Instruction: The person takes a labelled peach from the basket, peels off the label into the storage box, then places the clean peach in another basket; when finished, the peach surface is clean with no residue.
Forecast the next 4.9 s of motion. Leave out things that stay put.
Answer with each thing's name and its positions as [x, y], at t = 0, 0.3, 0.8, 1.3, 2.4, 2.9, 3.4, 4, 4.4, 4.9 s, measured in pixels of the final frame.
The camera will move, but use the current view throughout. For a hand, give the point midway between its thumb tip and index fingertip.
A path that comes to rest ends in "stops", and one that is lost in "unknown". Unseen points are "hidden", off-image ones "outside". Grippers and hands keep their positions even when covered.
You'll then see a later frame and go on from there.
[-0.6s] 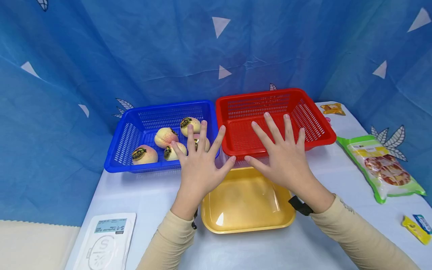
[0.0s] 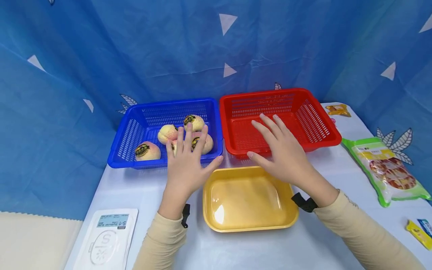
pink and yellow peach: [204, 143] [204, 143] [204, 143] [200, 143] [195, 138] [195, 133] [209, 133] [227, 139] [234, 139] [239, 142]
black and gold label: [197, 143] [197, 143] [197, 143] [197, 142] [191, 135] [190, 131] [204, 131] [223, 137] [230, 138] [236, 140]
left hand: [212, 142] [176, 143] [143, 148] [135, 153] [133, 154] [133, 154] [133, 154] [135, 152] [149, 147] [213, 142]
right hand: [251, 139] [237, 136] [205, 138] [196, 143] [191, 136] [191, 132] [204, 133] [222, 139] [229, 140] [235, 142]

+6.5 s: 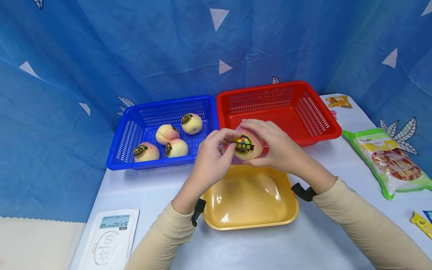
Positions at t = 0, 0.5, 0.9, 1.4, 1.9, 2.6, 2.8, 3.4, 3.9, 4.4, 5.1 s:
pink and yellow peach: [248, 144] [253, 147] [257, 145] [267, 142] [279, 143] [284, 141] [284, 140] [285, 136] [291, 120] [290, 113] [288, 110]
black and gold label: [243, 145] [248, 148] [251, 149] [251, 160] [253, 184] [261, 205] stops
left hand: [237, 142] [241, 145] [244, 148] [245, 160] [248, 184] [258, 203] [261, 207] [257, 188] [233, 143] unknown
right hand: [243, 145] [248, 147] [252, 147] [264, 144] [276, 144] [281, 142] [281, 141] [282, 137] [290, 118] [289, 111] [288, 107]

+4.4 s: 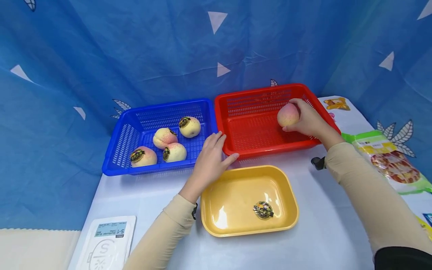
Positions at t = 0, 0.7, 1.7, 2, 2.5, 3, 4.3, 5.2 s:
red-speckled yellow peach: [175, 153] [175, 153] [175, 153] [175, 153] [175, 153] [175, 153] [174, 152] [176, 142]
black and gold label: [166, 154] [166, 154] [166, 154] [166, 154] [166, 154] [166, 154] [166, 151] [166, 142]
right hand: [287, 114] [286, 110] [285, 109] [276, 106] [233, 117] [190, 135] [169, 150] [171, 141]

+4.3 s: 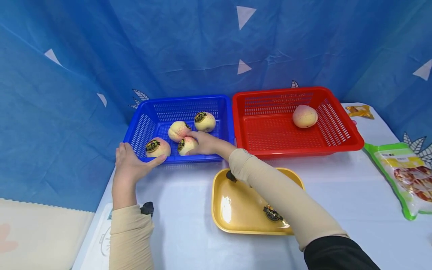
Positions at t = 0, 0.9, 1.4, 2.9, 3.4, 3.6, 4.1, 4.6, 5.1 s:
red-speckled yellow peach: [188, 146] [191, 137] [202, 136] [234, 143] [240, 144] [242, 145] [250, 143] [270, 139] [282, 140]
black and gold label: [181, 145] [183, 135] [194, 135] [226, 146] [230, 149] [233, 149] [240, 150] [257, 190] [268, 209]
right hand: [184, 144] [187, 135] [198, 136] [230, 145] [236, 147] [238, 148] [247, 145] [268, 141] [280, 141]

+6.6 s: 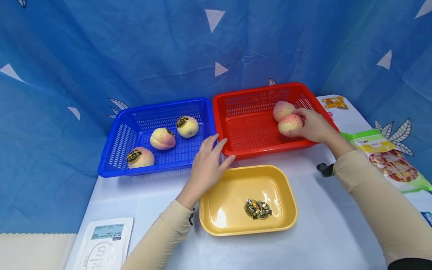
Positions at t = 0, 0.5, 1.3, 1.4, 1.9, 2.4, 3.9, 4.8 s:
red-speckled yellow peach: [290, 125] [291, 129] [277, 129] stops
left hand: [230, 148] [230, 148] [223, 149] [216, 148] [159, 148] [125, 158] unknown
right hand: [290, 123] [289, 128] [289, 126] [288, 123] [248, 121] [193, 135] [143, 151] [139, 157]

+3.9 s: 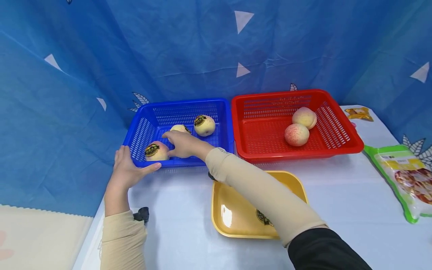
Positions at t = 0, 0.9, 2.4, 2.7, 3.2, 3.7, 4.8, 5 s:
pink and yellow peach: [157, 152] [158, 152] [168, 145] [179, 137] [212, 136] [235, 144] [243, 147] [248, 146]
black and gold label: [152, 150] [153, 151] [164, 143] [174, 136] [208, 136] [233, 146] [240, 152] [243, 153]
right hand: [161, 146] [157, 151] [163, 145] [173, 138] [207, 136] [231, 144] [239, 149] [245, 148]

